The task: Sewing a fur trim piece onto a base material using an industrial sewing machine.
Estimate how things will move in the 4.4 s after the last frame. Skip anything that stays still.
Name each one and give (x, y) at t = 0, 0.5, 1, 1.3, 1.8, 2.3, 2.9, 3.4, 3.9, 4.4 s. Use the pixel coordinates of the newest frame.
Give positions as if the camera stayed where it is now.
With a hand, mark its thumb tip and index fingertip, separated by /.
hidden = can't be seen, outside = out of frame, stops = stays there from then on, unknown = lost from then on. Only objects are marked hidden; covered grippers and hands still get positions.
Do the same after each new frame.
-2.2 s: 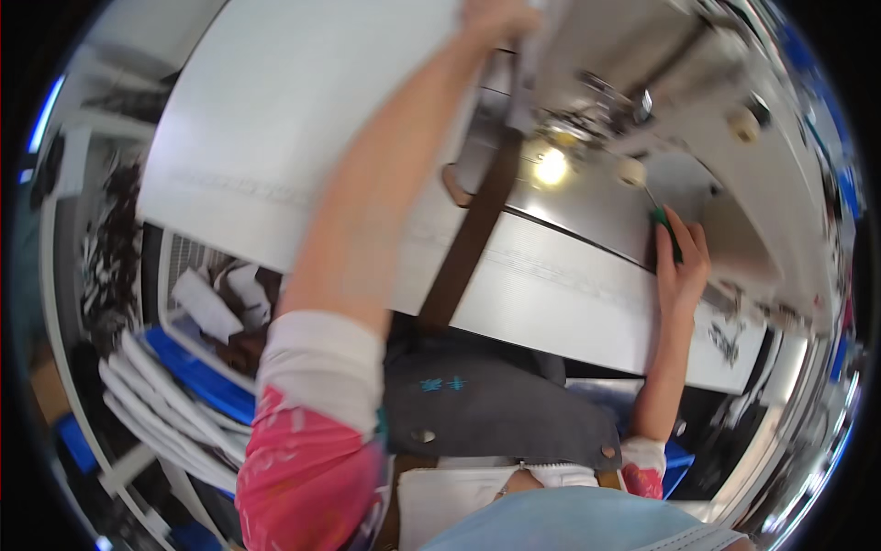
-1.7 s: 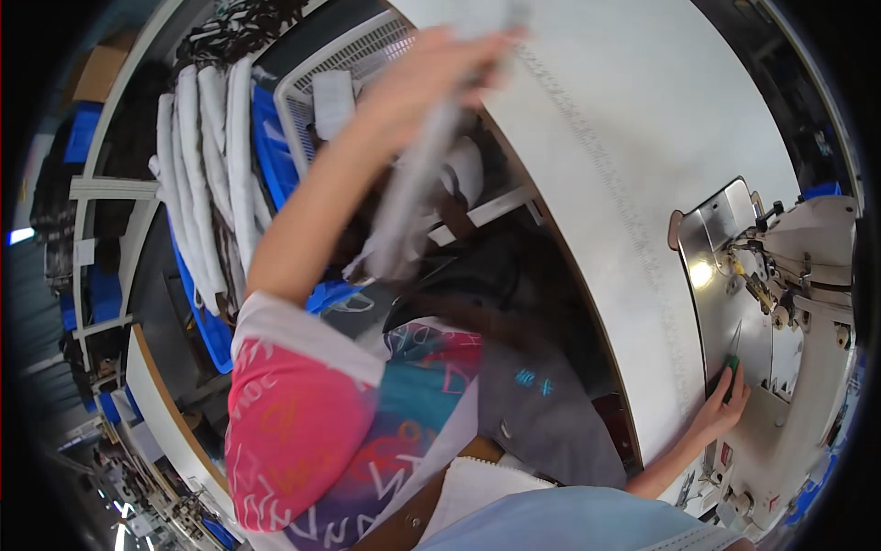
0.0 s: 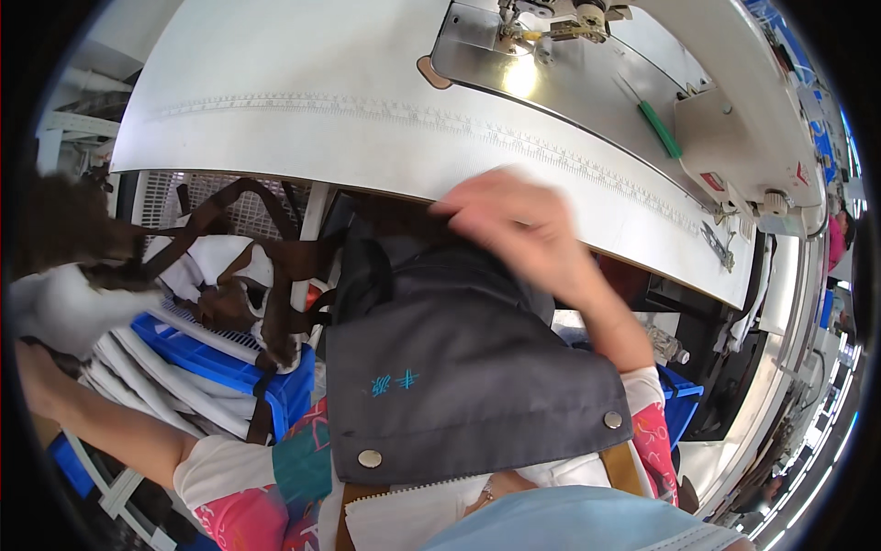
brown fur trim with white backing and brown tape: (76, 262) (345, 215) (245, 248) (229, 249) stops
left hand: (37, 297)/(31, 294) (319, 304)/(329, 266) (236, 292)/(232, 269) (309, 231)/(323, 204) (358, 118)/(368, 108) (353, 121)/(364, 108) (401, 78)/(415, 76) (557, 1)/outside outside (473, 13)/outside
right hand: (468, 228)/(454, 212) (357, 168)/(318, 164) (400, 183)/(388, 159) (545, 56)/(544, 45) (522, 16)/(528, 19) (531, 40)/(532, 44) (530, 49)/(532, 47) (523, 44)/(526, 44) (516, 44)/(518, 45) (526, 51)/(526, 46)

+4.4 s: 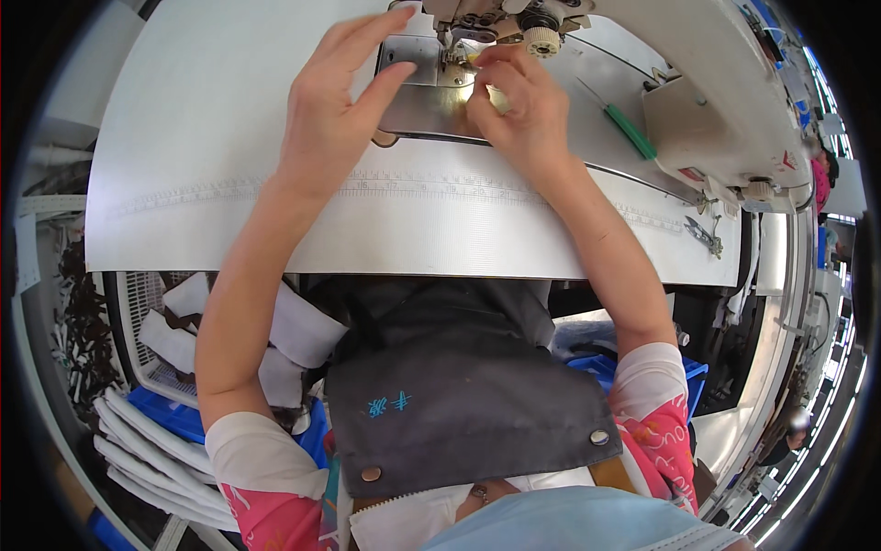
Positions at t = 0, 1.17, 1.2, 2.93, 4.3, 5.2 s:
metal thread snips: (703, 236) (656, 234) (650, 232) (692, 208) (707, 220) (707, 220)
dark sewing thread: (471, 69) (480, 220) (481, 220) (456, 163) (476, 102) (477, 103)
left hand: (407, 54)/(422, 21) (490, 273)/(499, 267) (489, 271)/(499, 267) (410, 89)/(410, 95) (439, 57)/(442, 60) (444, 55)/(447, 56)
right hand: (476, 79)/(476, 72) (670, 248)/(672, 241) (664, 248)/(667, 239) (680, 197)/(686, 183) (610, 84)/(607, 90) (613, 87)/(610, 92)

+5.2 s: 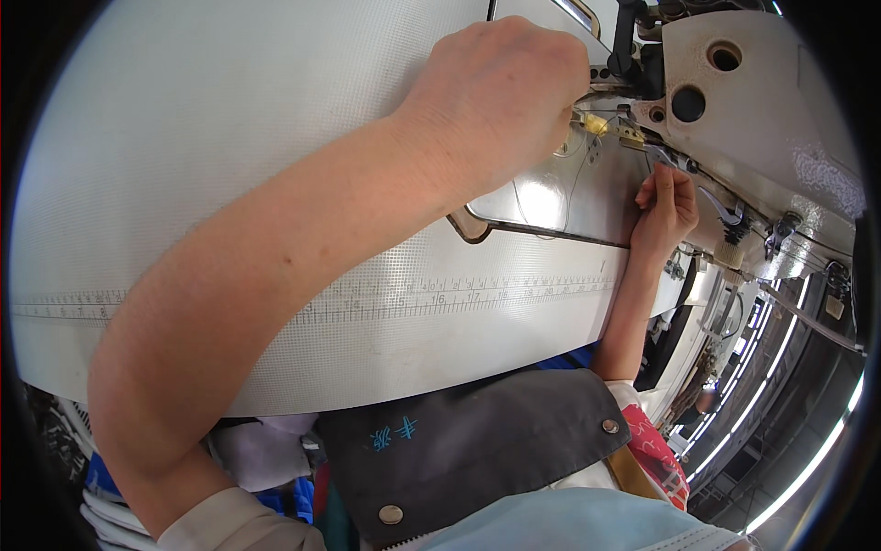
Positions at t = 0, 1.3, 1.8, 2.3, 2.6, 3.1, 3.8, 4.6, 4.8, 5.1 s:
metal thread snips: (674, 269) (674, 269) (674, 269) (674, 269) (674, 269) (674, 269) (655, 276) (637, 355) (647, 328) (666, 273)
dark sewing thread: (573, 186) (552, 153) (554, 151) (513, 193) (513, 189) (548, 198) (591, 297) (598, 292) (596, 286) (578, 269)
left hand: (549, 96)/(544, 92) (546, 97)/(522, 103) (560, 97)/(551, 87) (559, 101)/(543, 95) (565, 96)/(552, 86) (548, 113)/(537, 97) (586, 332)/(591, 314) (610, 323)/(610, 309) (609, 322)/(607, 312) (557, 281)/(552, 274)
right hand: (663, 166)/(658, 168) (583, 118)/(570, 110) (580, 121)/(572, 107) (589, 125)/(583, 124) (607, 175)/(609, 170) (654, 266)/(659, 259) (658, 290)/(658, 275) (641, 314)/(635, 296) (613, 311)/(618, 307) (649, 263)/(653, 252)

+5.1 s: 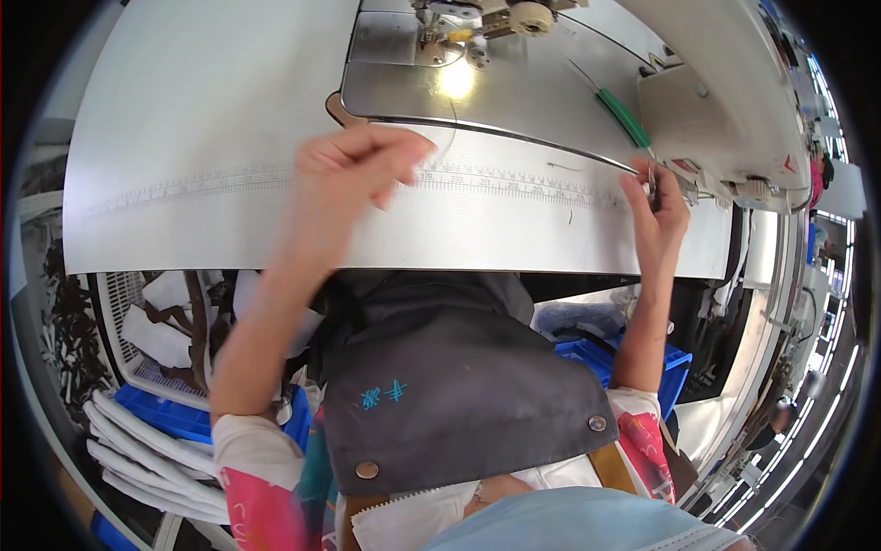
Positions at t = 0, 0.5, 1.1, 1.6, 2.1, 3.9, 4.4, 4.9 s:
green-handled awl: (621, 116) (621, 116) (621, 116) (613, 105) hidden (609, 102) stops
dark sewing thread: (452, 138) (423, 117) (427, 117) (428, 116) (433, 116) (424, 114) (425, 115) (433, 118)
left hand: (420, 145)/(430, 149) (415, 31)/(417, 33) (420, 36)/(424, 36) (415, 35)/(418, 36) (418, 33)/(421, 32) (414, 32)/(415, 33) (419, 30)/(422, 32) (423, 31)/(425, 31)
right hand: (628, 178)/(633, 168) (561, 115)/(560, 117) (561, 110)/(561, 111) (625, 113)/(628, 113) unknown

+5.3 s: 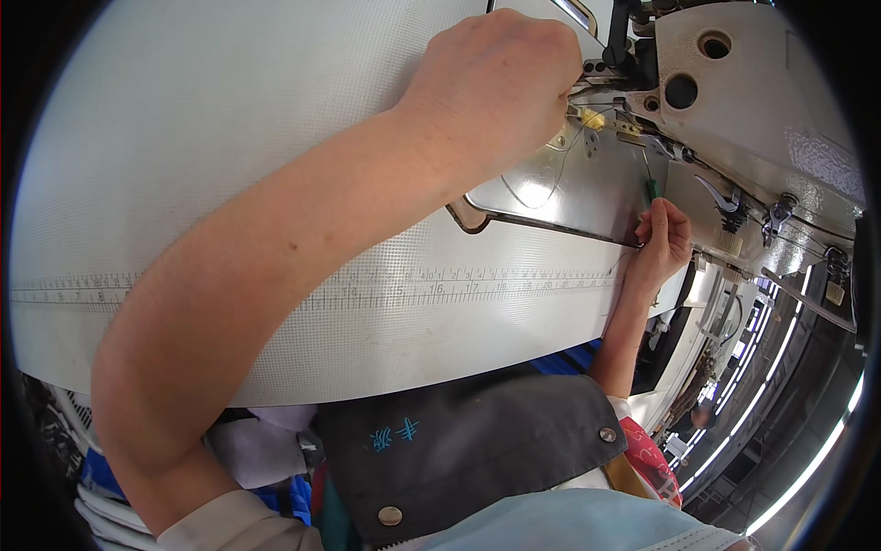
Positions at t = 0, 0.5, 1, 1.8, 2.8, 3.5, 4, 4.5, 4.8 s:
green-handled awl: (652, 190) (652, 191) (652, 191) (652, 193) (671, 225) stops
dark sewing thread: (533, 207) (533, 207) (533, 207) (532, 207) (530, 204) (535, 205) (534, 203) (528, 202) (518, 194)
left hand: (551, 94)/(542, 88) (550, 89)/(545, 86) (555, 94)/(545, 89) (570, 98)/(561, 86) (562, 101)/(542, 103) (566, 98)/(559, 89) (576, 100)/(559, 94) (551, 94)/(537, 79) (543, 99)/(530, 90)
right hand: (659, 202)/(660, 200) (660, 201)/(661, 201) (659, 202)/(660, 202) (659, 203)/(658, 202) (580, 115)/(570, 106) (605, 143)/(598, 132) (775, 272)/(767, 263) (765, 259)/(760, 248) (768, 247)/(760, 237)

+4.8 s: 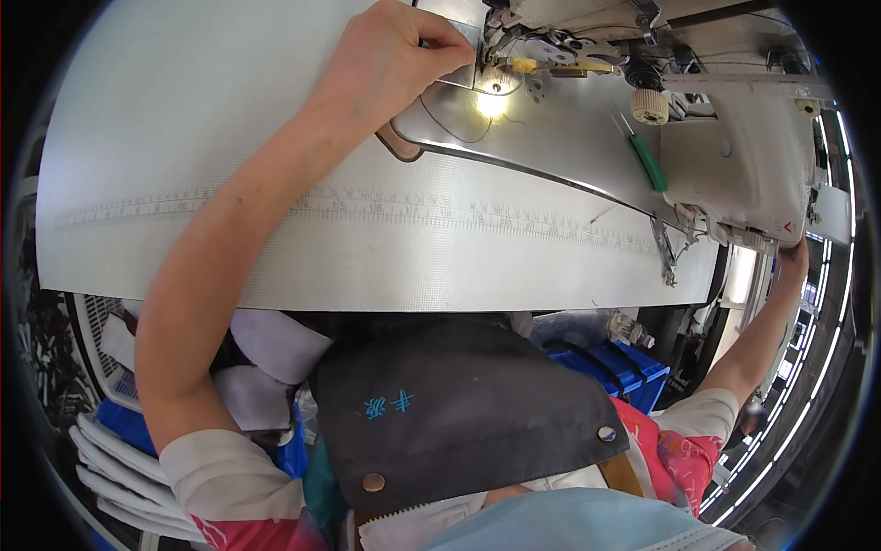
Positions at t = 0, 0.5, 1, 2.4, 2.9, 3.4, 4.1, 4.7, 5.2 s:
dark sewing thread: (468, 141) (471, 144) (483, 150) (484, 144) (481, 147) (480, 147) (480, 150) (485, 148) (488, 145)
left hand: (466, 53)/(462, 53) (486, 44)/(483, 44) (483, 52)/(484, 48) (483, 45)/(482, 40) (484, 46)/(483, 44) (487, 46)/(485, 45) (483, 59)/(477, 57) (480, 48)/(480, 46) (483, 51)/(483, 48)
right hand: (800, 225)/(791, 216) (816, 250)/(816, 249) (585, 114)/(582, 107) (601, 111)/(597, 103) (601, 112)/(598, 103) (601, 112)/(598, 103) (524, 93)/(525, 72) (535, 121)/(533, 114) (526, 156)/(530, 144)

